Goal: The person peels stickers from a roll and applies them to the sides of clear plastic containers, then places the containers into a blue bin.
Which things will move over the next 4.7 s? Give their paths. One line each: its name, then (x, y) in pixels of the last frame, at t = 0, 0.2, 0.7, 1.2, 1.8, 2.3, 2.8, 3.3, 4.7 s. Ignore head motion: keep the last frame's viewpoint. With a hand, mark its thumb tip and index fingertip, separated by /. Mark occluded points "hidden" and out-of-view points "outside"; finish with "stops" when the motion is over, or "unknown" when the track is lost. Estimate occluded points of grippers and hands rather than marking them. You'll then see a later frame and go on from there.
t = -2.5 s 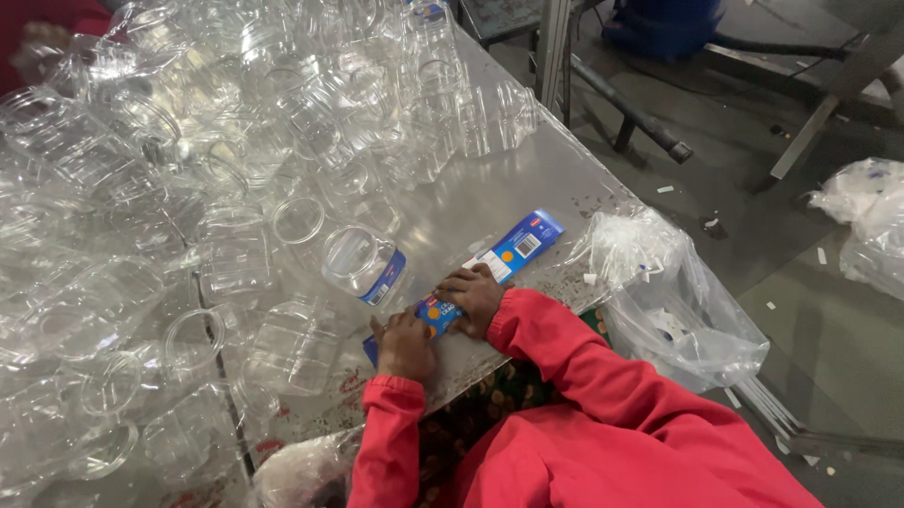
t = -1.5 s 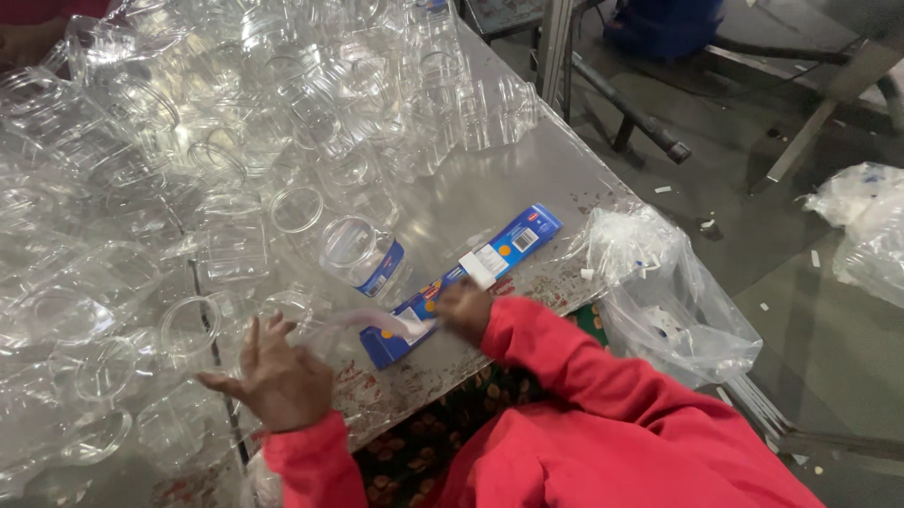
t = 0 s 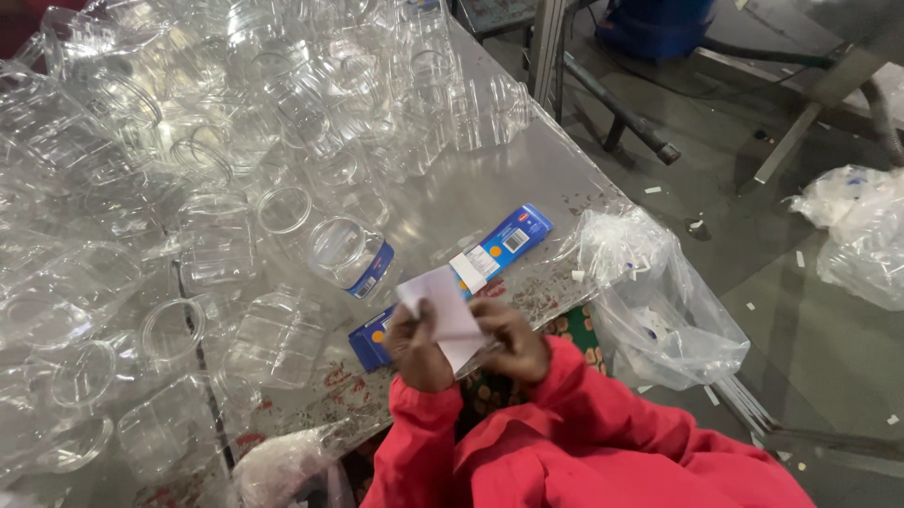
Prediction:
blue label strip with white back: (441, 310) (391, 349) (449, 367) (427, 365) (444, 375) (496, 360) (506, 334) (562, 310) (445, 296)
clear plastic jar: (219, 243) (219, 243) (219, 243) (219, 243) (219, 243) (219, 243) (206, 238) (193, 234) (435, 299)
left hand: (419, 302)/(422, 295) (306, 360)/(300, 333) (471, 362)/(470, 351) (513, 330)/(517, 324) (528, 332)/(536, 331) (499, 335)/(506, 328) (328, 245)/(273, 222) (258, 249)/(187, 224) (396, 290)/(398, 289)
right hand: (482, 357)/(468, 337) (491, 358)/(495, 344) (537, 343)/(533, 335) (528, 322)/(529, 308) (550, 315)/(550, 312) (642, 312)/(638, 288) (506, 313)/(499, 301) (563, 286)/(558, 275) (488, 282)/(460, 258)

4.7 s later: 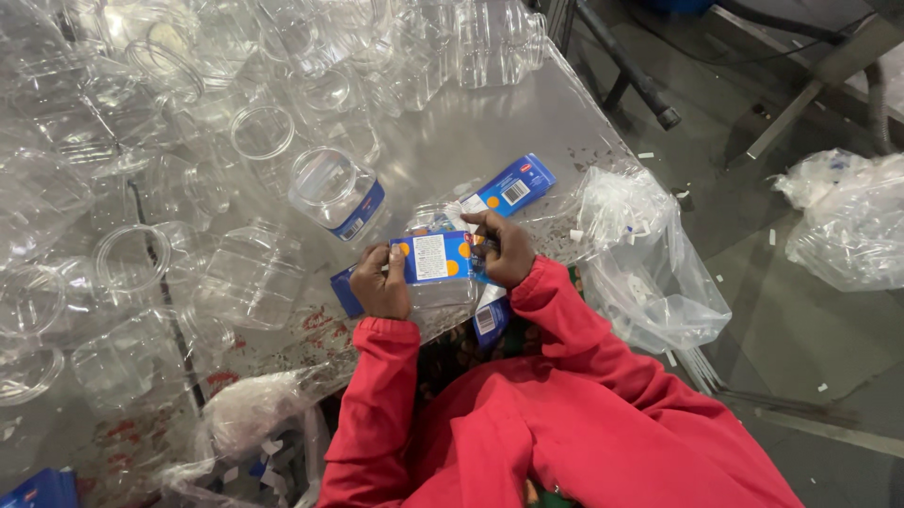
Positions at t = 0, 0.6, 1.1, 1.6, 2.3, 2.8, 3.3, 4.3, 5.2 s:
blue label strip with white back: (445, 258) (437, 258) (435, 273) (417, 217) (453, 261) (479, 231) (463, 222) (432, 205) (432, 205)
blue label strip with white back: hidden hidden hidden hidden hidden (469, 302) (509, 317) (479, 335) (485, 357)
clear plastic jar: (435, 261) (435, 263) (422, 231) (413, 238) (431, 262) (443, 225) (421, 178) stops
left hand: (394, 247)/(395, 246) (394, 249)/(389, 244) (394, 269)/(380, 260) (425, 285)/(398, 294) (453, 292)/(429, 309) (462, 228)/(441, 237) (459, 190)/(451, 143) (470, 315)/(459, 316) (472, 327)/(473, 315)
right hand: (491, 248)/(465, 219) (468, 248)/(464, 227) (443, 274)/(433, 251) (451, 267)/(477, 219) (465, 242)/(494, 192) (471, 280)/(458, 278) (534, 271)/(520, 266) (479, 319)/(472, 298) (492, 326)/(475, 307)

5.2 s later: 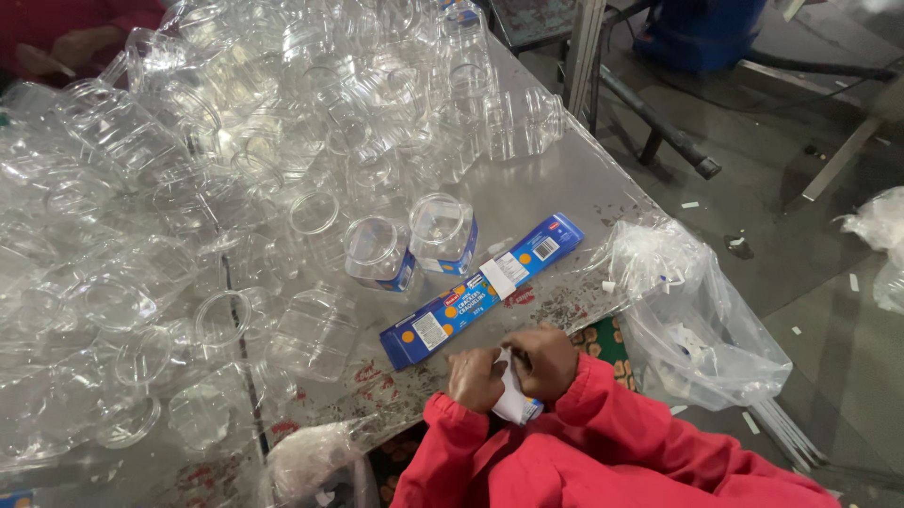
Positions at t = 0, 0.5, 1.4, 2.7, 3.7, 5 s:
blue label strip with white back: (514, 392) (477, 368) (491, 382) (488, 383) (526, 404) (510, 385)
left hand: (502, 365)/(502, 354) (454, 343)/(457, 332) (525, 391)/(521, 364) (547, 372)/(545, 371) (526, 381)/(534, 380) (495, 375)/(515, 370)
right hand: (518, 361)/(500, 344) (513, 366)/(501, 346) (557, 364)/(556, 350) (555, 372)/(557, 367) (551, 374)/(547, 371) (641, 307)/(631, 293)

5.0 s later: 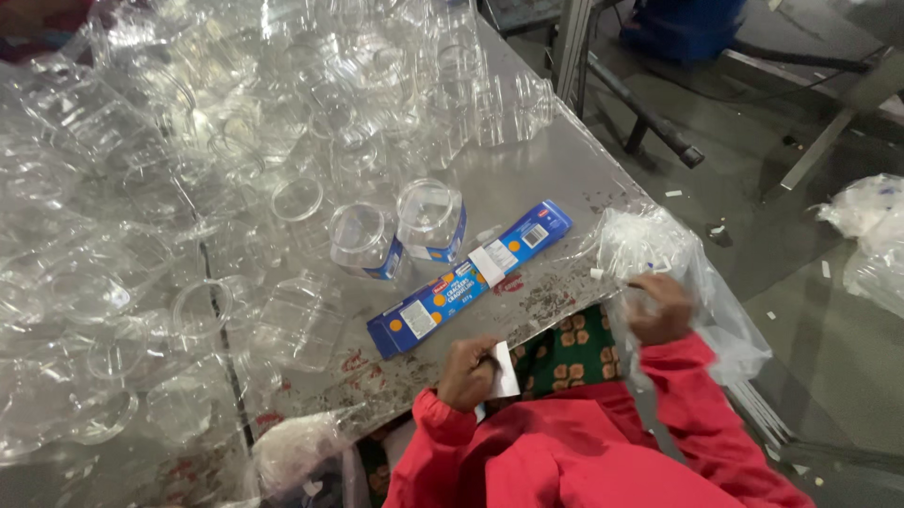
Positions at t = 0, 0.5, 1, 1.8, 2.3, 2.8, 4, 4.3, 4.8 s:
blue label strip with white back: (500, 374) (529, 343) (586, 315) (447, 307) (444, 305) (448, 303) (387, 274) (412, 282) (409, 277)
clear plastic jar: (299, 325) (306, 305) (364, 317) (442, 313) (444, 309) (449, 310) (376, 286) (400, 287) (398, 286)
left hand: (485, 364)/(505, 359) (335, 303)/(290, 281) (381, 333)/(335, 297) (396, 305)/(401, 311) (399, 303)/(403, 311) (408, 302)/(406, 297) (397, 328)/(370, 333) (411, 333)/(399, 337) (408, 331)/(394, 333)
right hand: (631, 298)/(622, 284) (544, 334)/(538, 325) (592, 286)/(580, 273) (473, 304)/(456, 263) (486, 296)/(464, 270) (473, 301)/(473, 274) (434, 322)/(423, 319) (437, 304)/(451, 293) (450, 330)/(462, 323)

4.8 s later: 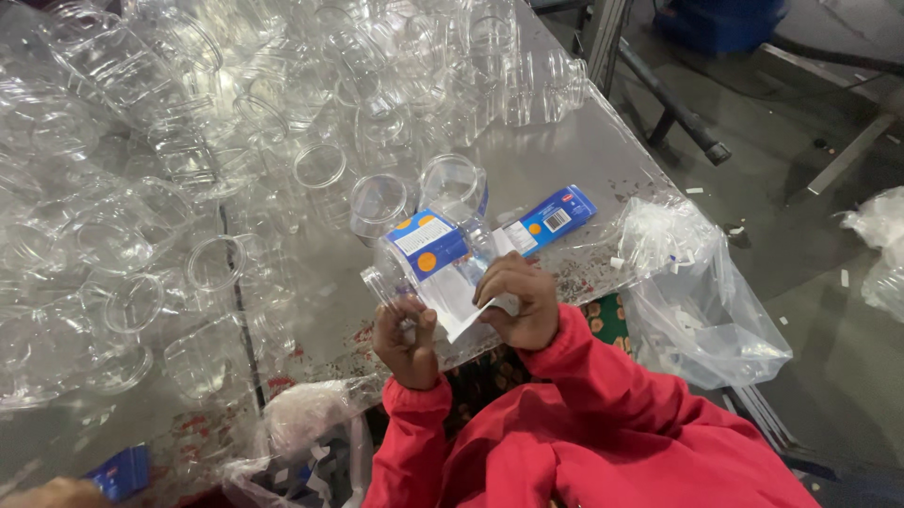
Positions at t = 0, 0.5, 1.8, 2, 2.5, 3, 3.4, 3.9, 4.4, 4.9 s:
banded stack of blue labels: (525, 236) (525, 236) (525, 236) (525, 236) (521, 250) (570, 256) (563, 255) (569, 259) (548, 255) (522, 261)
blue label strip with white back: (435, 257) (454, 261) hidden hidden hidden hidden hidden hidden hidden hidden
blue label strip with white back: hidden hidden hidden hidden hidden hidden hidden hidden (452, 294) (376, 333)
clear jar with blue label: (383, 206) (383, 206) (383, 206) (392, 197) (719, 282) outside outside hidden hidden hidden
clear plastic jar: (453, 189) (453, 189) (453, 189) (455, 179) (742, 177) outside outside hidden hidden hidden
clear plastic jar: (424, 265) (444, 267) (402, 261) (413, 262) (755, 299) outside outside hidden hidden hidden
left hand: (431, 311)/(417, 312) (453, 316)/(442, 319) (432, 281)/(421, 260) (437, 283)/(420, 262) (445, 312)/(425, 278) (457, 311)/(444, 297) (447, 312)/(438, 296) (434, 305)/(437, 295) (405, 296)/(412, 297) (448, 348)/(444, 309)
right hand: (476, 311)/(489, 304) (481, 285)/(482, 279) (385, 245)/(379, 191) (427, 237)/(408, 208) (784, 266)/(788, 229) outside outside (832, 407)/(862, 390) (472, 295)/(467, 270) (469, 343)/(457, 329)

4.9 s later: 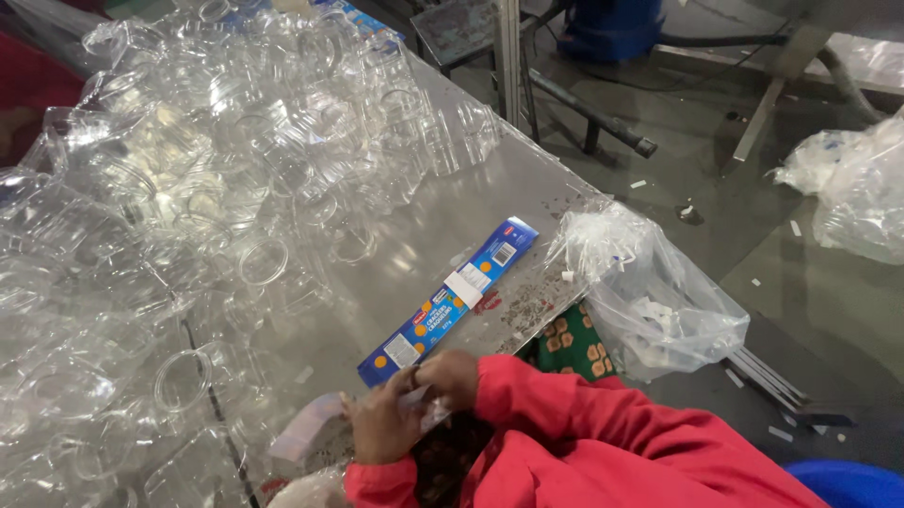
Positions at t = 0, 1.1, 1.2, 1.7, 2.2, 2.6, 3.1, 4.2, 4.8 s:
blue label strip with white back: (339, 412) (401, 430) (401, 432) (451, 399) (386, 423) (401, 428) (400, 421) (473, 380) (551, 316)
left hand: (413, 406)/(400, 370) (450, 375)/(448, 366) (453, 371)/(450, 368) (452, 384)/(453, 367) (390, 381)/(383, 360) (458, 394)/(453, 385) (482, 372)/(481, 370) (471, 351)/(479, 344) (312, 261)/(226, 282)
right hand: (436, 394)/(420, 385) (484, 344)/(466, 329) (479, 365)/(458, 340) (504, 339)/(490, 337) (477, 409)/(474, 396) (496, 384)/(494, 373) (495, 368)/(491, 363) (536, 314)/(528, 288) (531, 321)/(530, 315)

